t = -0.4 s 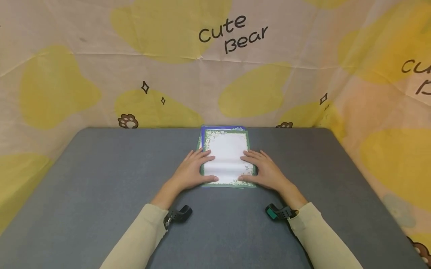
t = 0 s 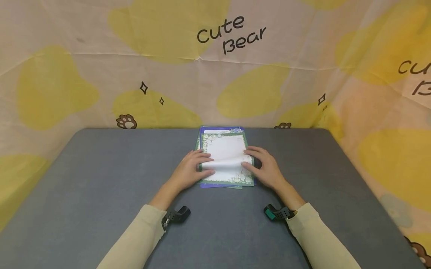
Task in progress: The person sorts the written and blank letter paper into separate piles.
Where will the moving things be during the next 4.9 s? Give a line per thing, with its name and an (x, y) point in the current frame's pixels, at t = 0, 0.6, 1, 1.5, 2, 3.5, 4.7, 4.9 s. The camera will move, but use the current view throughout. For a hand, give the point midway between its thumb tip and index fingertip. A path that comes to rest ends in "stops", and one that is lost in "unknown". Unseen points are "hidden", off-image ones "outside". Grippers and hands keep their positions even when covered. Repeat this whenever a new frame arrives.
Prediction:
green-bordered blank letter paper: (226, 158) (227, 157) (229, 158) (230, 159) (229, 155) (269, 150) (275, 156) (274, 156)
left hand: (211, 167) (212, 164) (207, 157) (202, 149) (206, 154) (246, 149) (251, 155) (252, 156)
right hand: (241, 158) (243, 153) (245, 152) (246, 151) (247, 151) (285, 143) (290, 152) (289, 152)

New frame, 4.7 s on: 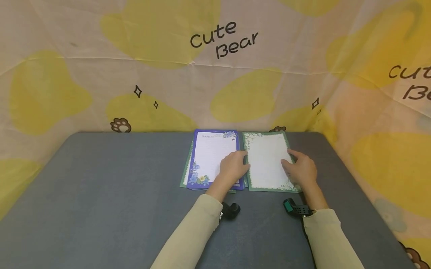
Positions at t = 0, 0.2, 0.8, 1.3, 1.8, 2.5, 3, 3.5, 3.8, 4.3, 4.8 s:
left hand: (245, 158) (246, 159) (223, 156) (199, 158) (201, 164) stops
right hand: (285, 155) (283, 156) (283, 157) (284, 158) (272, 152) (226, 170) (226, 171) (232, 162) (236, 160) stops

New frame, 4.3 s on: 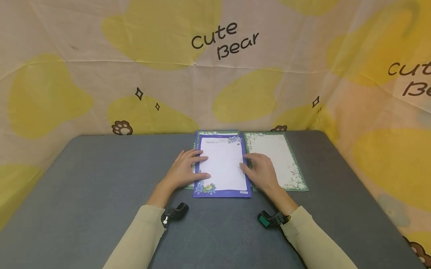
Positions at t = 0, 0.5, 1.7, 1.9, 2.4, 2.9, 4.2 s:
blue-bordered written letter paper: (222, 164) (221, 163) (224, 155) (223, 154) (221, 151) (211, 147) (165, 142)
right hand: (240, 160) (238, 159) (242, 157) (242, 156) (244, 150) (235, 144) (188, 139)

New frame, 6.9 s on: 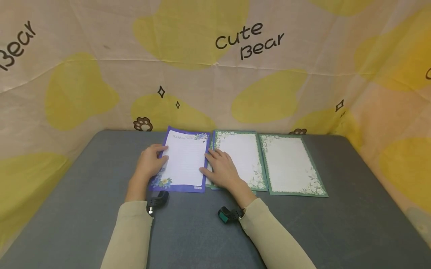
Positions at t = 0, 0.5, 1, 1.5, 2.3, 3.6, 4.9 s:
left hand: (164, 151) (183, 156) (187, 155) (191, 154) (216, 156) (221, 164) (220, 162)

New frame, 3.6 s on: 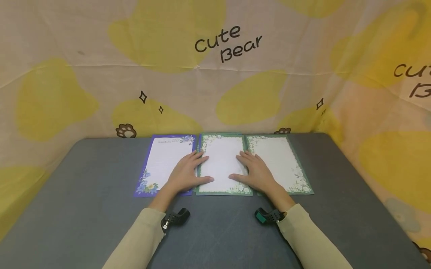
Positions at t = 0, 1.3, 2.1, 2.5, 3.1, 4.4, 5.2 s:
green-bordered blank letter paper: (224, 164) (223, 163) (226, 162) (226, 160) (226, 158) (235, 147) (276, 139)
left hand: (208, 167) (206, 165) (207, 165) (206, 163) (201, 157) (212, 143) (253, 135)
right hand: (231, 166) (240, 155) (243, 155) (245, 153) (246, 150) (248, 140) (291, 126)

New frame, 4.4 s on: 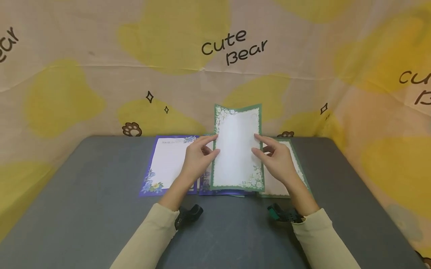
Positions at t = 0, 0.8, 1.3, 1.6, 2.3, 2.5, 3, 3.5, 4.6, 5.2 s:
green-bordered blank letter paper: (238, 149) (278, 142) (286, 142) (286, 143) (288, 140) (286, 141) (279, 153) (277, 156) (273, 164) (274, 165)
left hand: (216, 143) (256, 137) (259, 141) (259, 143) (263, 147) (262, 148) (257, 153) (256, 157) (255, 162) (256, 164)
right hand: (251, 142) (294, 130) (306, 129) (308, 130) (316, 130) (313, 132) (302, 142) (299, 146) (288, 153) (287, 159)

